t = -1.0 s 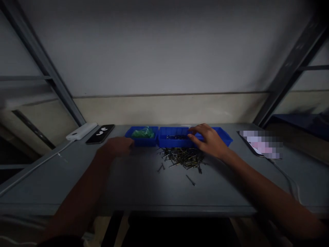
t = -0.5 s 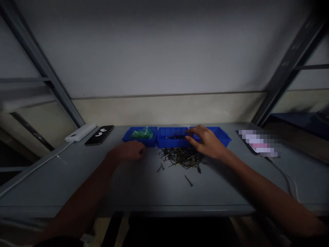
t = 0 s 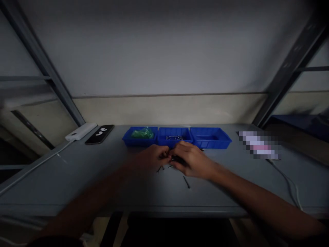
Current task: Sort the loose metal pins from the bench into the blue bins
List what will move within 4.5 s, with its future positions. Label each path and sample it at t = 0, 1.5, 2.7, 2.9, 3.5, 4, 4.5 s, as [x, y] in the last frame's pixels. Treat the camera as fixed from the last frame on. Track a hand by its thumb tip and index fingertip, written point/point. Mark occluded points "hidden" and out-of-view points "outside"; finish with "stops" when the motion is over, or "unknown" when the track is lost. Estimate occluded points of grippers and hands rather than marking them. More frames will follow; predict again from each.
metal pin: [170, 157] [191, 128] hidden hidden hidden hidden hidden
metal pin: [187, 182] [187, 182] [171, 147] [171, 147] [175, 147] stops
left hand: [170, 160]/[168, 160] [184, 172]/[188, 166] [167, 142]/[168, 140] [167, 142]/[168, 140] [171, 149]/[172, 149] stops
right hand: [173, 162]/[171, 157] [197, 132]/[193, 130] [178, 152]/[174, 149] [178, 150]/[174, 148] [180, 147]/[178, 149] stops

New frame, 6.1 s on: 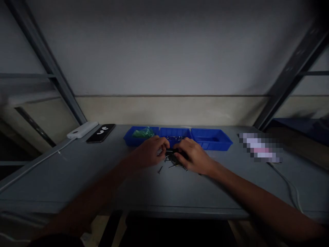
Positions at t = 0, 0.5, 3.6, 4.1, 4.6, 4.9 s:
right hand: [177, 154]/[174, 151] [177, 153]/[175, 152] [167, 168]/[160, 162] [175, 154]/[172, 154] [176, 152]/[174, 153] [177, 152]/[175, 151]

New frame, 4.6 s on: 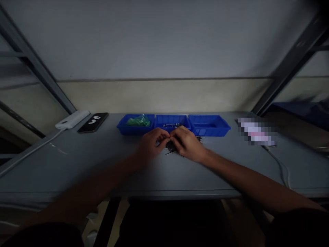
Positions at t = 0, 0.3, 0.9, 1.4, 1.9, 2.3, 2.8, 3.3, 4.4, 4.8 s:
metal pin: [170, 138] [169, 137] [168, 136] [169, 136] [191, 112] [191, 110] hidden hidden hidden hidden
metal pin: hidden hidden hidden hidden hidden hidden hidden [168, 143] [170, 133] hidden
left hand: [169, 139]/[168, 138] [168, 137]/[167, 136] [167, 138]/[167, 140] [167, 137]/[167, 139] [161, 146]/[160, 143] [159, 144]/[161, 145] [162, 140]/[164, 140] [166, 142]/[168, 143] [164, 136]/[165, 133] [156, 130]/[157, 120]
right hand: [172, 140]/[170, 140] [173, 139]/[171, 138] [173, 138]/[170, 136] [173, 138]/[170, 137] [196, 116]/[196, 114] [192, 114]/[194, 114] [179, 132]/[178, 129] [171, 144]/[172, 143] [175, 133]/[175, 134] [185, 124]/[184, 126]

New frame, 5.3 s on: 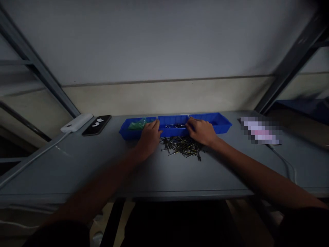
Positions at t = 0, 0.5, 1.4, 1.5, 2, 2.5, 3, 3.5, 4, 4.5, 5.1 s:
metal pin: hidden hidden [171, 138] [171, 138] [171, 138] [184, 120] hidden hidden hidden hidden hidden
left hand: [161, 131]/[161, 122] [161, 129]/[160, 121] [169, 138]/[169, 139] [169, 138]/[169, 139] [169, 139]/[169, 141] [164, 142]/[166, 142] [167, 149]/[167, 151] [167, 150]/[168, 151] [167, 143]/[168, 142] [168, 139]/[167, 134] [165, 136]/[165, 137]
right hand: [187, 125]/[187, 126] [188, 124]/[187, 126] [174, 139]/[173, 138] [175, 138]/[174, 139] [174, 140]/[173, 138] [189, 121]/[186, 119] [187, 123]/[184, 121] [187, 122]/[183, 118] [180, 135]/[174, 130] [178, 137]/[177, 137] [182, 133]/[181, 134]

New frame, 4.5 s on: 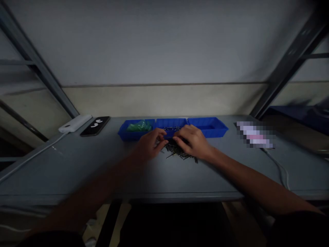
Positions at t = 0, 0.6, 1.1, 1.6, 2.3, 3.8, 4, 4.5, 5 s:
metal pin: [170, 138] [174, 136] [203, 115] hidden hidden hidden hidden hidden hidden
metal pin: hidden hidden hidden hidden [169, 144] [169, 141] [169, 141] [182, 126] hidden
left hand: [166, 141]/[165, 136] [163, 138]/[163, 139] [157, 151]/[158, 152] [166, 149]/[165, 150] [168, 148]/[168, 146] [166, 143]/[166, 144] [166, 143]/[166, 145] [169, 150]/[171, 147] [168, 151]/[171, 149]
right hand: [175, 139]/[175, 139] [180, 135]/[179, 136] [201, 116]/[199, 116] [177, 145]/[177, 137] [172, 146]/[175, 151] [172, 144]/[178, 147] [173, 143]/[172, 142] [186, 125]/[189, 125] [199, 154]/[199, 159]

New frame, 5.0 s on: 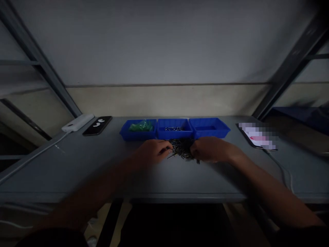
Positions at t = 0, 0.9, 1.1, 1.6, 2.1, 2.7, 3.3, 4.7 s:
metal pin: hidden hidden hidden [175, 143] [172, 142] [170, 143] [173, 134] hidden
left hand: [169, 151]/[173, 149] [171, 153]/[173, 152] [171, 153]/[174, 151] [173, 148]/[173, 137] [170, 143]/[171, 138] [166, 142]/[167, 143] [170, 135]/[170, 135] [174, 148]/[175, 140]
right hand: [200, 154]/[200, 160] [198, 153]/[196, 158] [194, 154]/[190, 158] [175, 145]/[175, 146] [172, 147]/[170, 145] [174, 146]/[172, 144] [178, 136]/[176, 138] [188, 124]/[188, 121]

